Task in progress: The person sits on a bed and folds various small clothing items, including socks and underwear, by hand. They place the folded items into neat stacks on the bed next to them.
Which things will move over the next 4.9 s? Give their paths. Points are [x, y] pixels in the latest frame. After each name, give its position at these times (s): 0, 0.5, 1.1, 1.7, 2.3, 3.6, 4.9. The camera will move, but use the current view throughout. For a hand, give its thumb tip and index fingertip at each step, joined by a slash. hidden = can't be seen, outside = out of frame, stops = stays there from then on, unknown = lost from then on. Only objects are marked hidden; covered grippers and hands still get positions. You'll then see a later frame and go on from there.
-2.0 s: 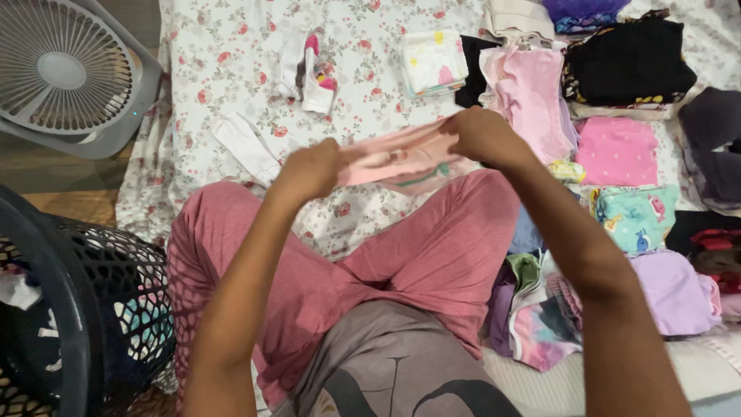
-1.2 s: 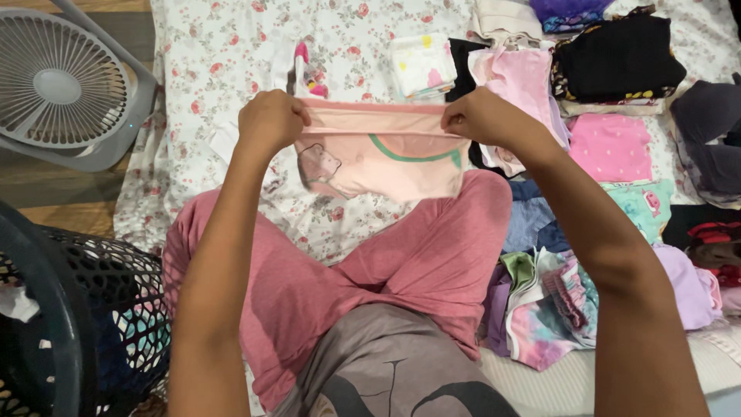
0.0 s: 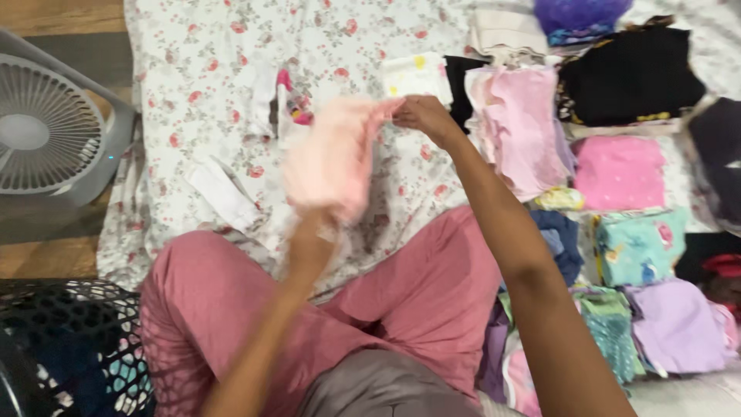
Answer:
peach printed underwear: [333, 160] [370, 173] [426, 162] [421, 167] [421, 158] [420, 116] [392, 118]
folded white cloth with yellow and pink print: [415, 76] [415, 76] [415, 76] [425, 61] [427, 12] stops
left hand: [336, 228]/[333, 211] [403, 244]/[408, 231] [459, 214]/[464, 206] [413, 78]/[396, 71] [397, 127]/[400, 112] [396, 99]/[388, 99] [500, 182]/[497, 179]
right hand: [401, 105]/[393, 110] [397, 118]/[380, 114] [448, 121]/[438, 121] [418, 163]/[416, 133] [421, 107]/[427, 113] [400, 123]/[411, 97] [542, 183]/[552, 183]

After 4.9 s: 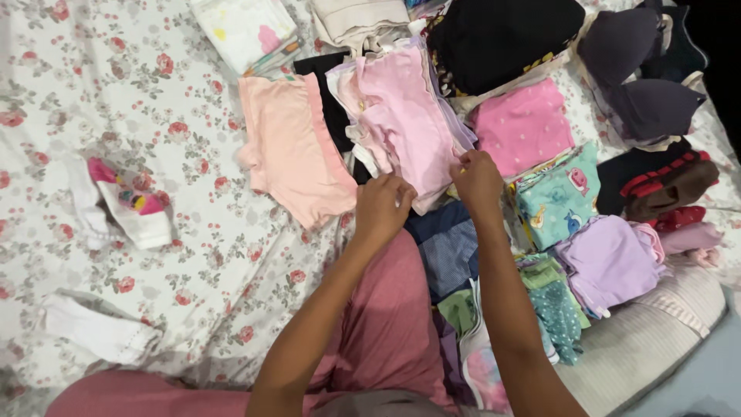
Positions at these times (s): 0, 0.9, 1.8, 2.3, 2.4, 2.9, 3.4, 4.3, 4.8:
pink underwear: [408, 122] [337, 88] [306, 155] [306, 155] [306, 155] [306, 155] [306, 155] hidden hidden
pale pink underwear with white trim: hidden [402, 122] [402, 122] [402, 122] [409, 126] [406, 144] [302, 23] [291, 131] [303, 133]
left hand: [410, 194]/[406, 191] [299, 103]/[285, 61] [314, 223]/[297, 203] [362, 218]/[355, 196] [368, 220]/[360, 196] [381, 178]/[372, 147] [238, 45]/[238, 30] [315, 167]/[311, 152] [361, 194]/[345, 156]
right hand: [454, 166]/[464, 162] [389, 76]/[394, 23] [413, 160]/[426, 140] [456, 155]/[473, 148] [459, 154]/[474, 151] [443, 121]/[440, 119] [388, 5]/[377, 16] [306, 136]/[287, 117] [244, 120]/[249, 73]

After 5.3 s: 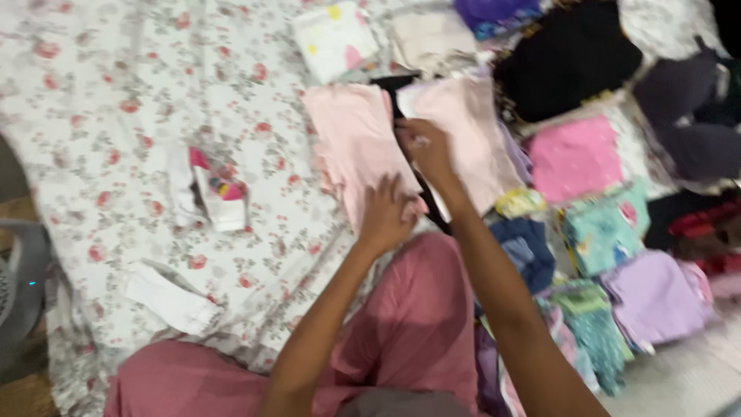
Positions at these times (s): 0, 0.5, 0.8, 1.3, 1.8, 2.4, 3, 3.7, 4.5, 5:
pale pink ruffled underwear: [465, 137] [465, 137] [465, 137] [463, 140] [436, 85] [364, 125] [360, 142] [345, 153] stops
white sock: [170, 299] [170, 299] [170, 299] [170, 299] [170, 299] [170, 299] [170, 299] [170, 299] [199, 274] [206, 313]
left hand: [414, 215]/[418, 196] [438, 212]/[439, 202] [439, 215]/[439, 205] [464, 204]/[443, 175] [383, 72]/[380, 54] [357, 189]/[357, 176] [381, 202]/[378, 191] [337, 245]/[338, 237] [220, 260]/[223, 249] [234, 297]/[210, 277]
right hand: [405, 138]/[404, 126] [507, 175]/[517, 173] [505, 176]/[515, 174] [500, 144]/[501, 146] [504, 37]/[497, 40] [422, 154]/[427, 157] [397, 151]/[389, 138] [307, 155]/[301, 138] [238, 280]/[235, 260] [238, 274]/[253, 283]

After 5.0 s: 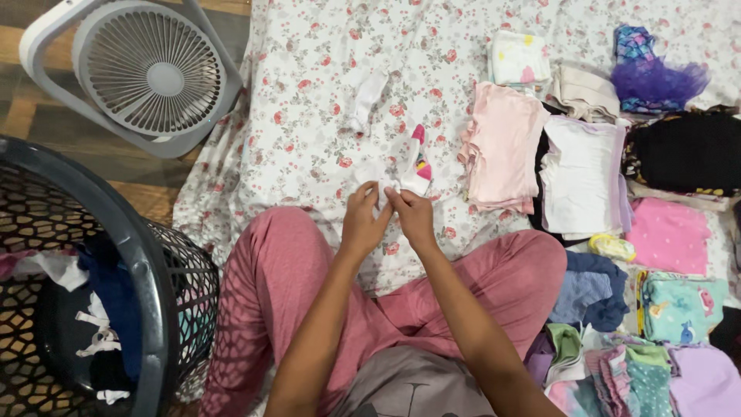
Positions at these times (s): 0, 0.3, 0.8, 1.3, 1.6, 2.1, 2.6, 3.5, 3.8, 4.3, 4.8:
white sock: [380, 195] [378, 200] [380, 209] [391, 194] [396, 201] [392, 199] [403, 211] [398, 211] [347, 185] [386, 177] [351, 161]
left hand: [389, 201]/[376, 180] [387, 205]/[376, 191] [366, 207]/[368, 197] [389, 204]/[388, 191] [387, 208]/[382, 197] [380, 215]/[375, 204] [400, 217]/[405, 218] [340, 184]/[349, 193] [339, 172]/[341, 170] [346, 170]/[353, 164] [337, 148]/[349, 132]
right hand: [388, 191]/[390, 206] [389, 192]/[383, 201] [389, 205]/[391, 203] [404, 198]/[405, 190] [412, 210]/[406, 199] [410, 211]/[414, 211] [414, 218]/[409, 204] [442, 209]/[429, 211] [455, 195]/[447, 197] [409, 178]/[404, 175] [411, 200]/[408, 198]

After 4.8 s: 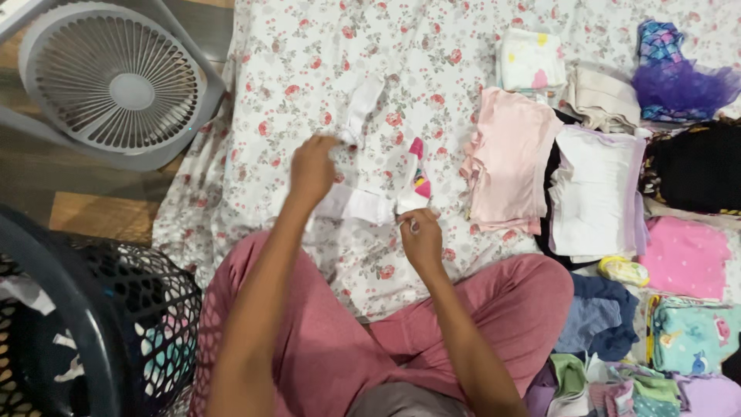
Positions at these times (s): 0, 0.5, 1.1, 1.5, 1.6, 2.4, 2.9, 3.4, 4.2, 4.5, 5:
white sock: [361, 110] [379, 168] [369, 212] [369, 218] [371, 212] [386, 240] [405, 231] [405, 229] [413, 254] [407, 251] [414, 237]
left hand: [323, 164]/[336, 147] [384, 165]/[369, 177] [360, 213]/[356, 203] [352, 208]/[341, 197] [358, 212]/[354, 196] [384, 219]/[390, 224] [387, 212]/[397, 212] [352, 210]/[353, 211] [392, 240]/[382, 238] [391, 246]/[377, 233] [415, 244]/[405, 237]
right hand: [404, 223]/[401, 221] [387, 183]/[395, 163] [381, 216]/[391, 217] [386, 232]/[382, 214] [384, 222]/[382, 218] [399, 247]/[390, 225] [461, 215]/[401, 212] [448, 230]/[446, 227] [417, 254]/[421, 250] [419, 250]/[417, 245] [429, 245]/[419, 237]

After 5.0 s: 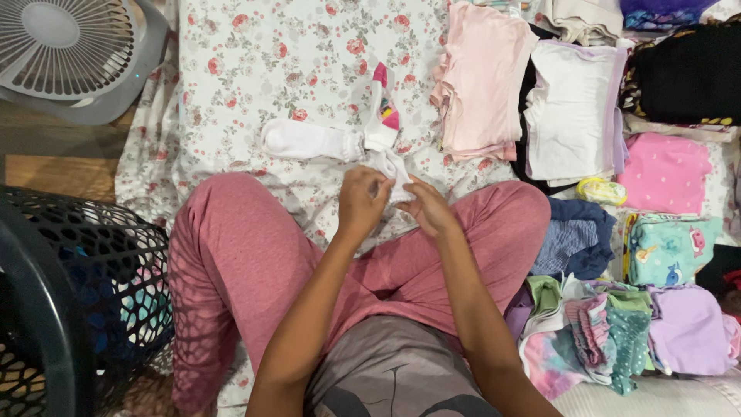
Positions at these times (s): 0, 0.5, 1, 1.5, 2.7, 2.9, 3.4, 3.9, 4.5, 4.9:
white sock: [313, 141] [313, 141] [313, 141] [313, 141] [346, 151] [366, 164] [358, 160] [375, 172] [430, 172] [491, 134]
left hand: [392, 181]/[381, 174] [383, 173]/[381, 170] [382, 181]/[371, 166] [381, 168]/[376, 152] [384, 170]/[380, 164] [391, 176]/[370, 154] [371, 169]/[360, 163] [369, 168]/[359, 163] [445, 204]/[437, 192] [473, 168]/[465, 135]
right hand: [409, 184]/[400, 177] [405, 193]/[398, 177] [399, 184]/[401, 171] [405, 166]/[405, 151] [386, 161]/[393, 146] [382, 163]/[385, 148] [384, 176]/[381, 167] [369, 198]/[384, 158] [447, 172]/[452, 166] [478, 195]/[487, 176]

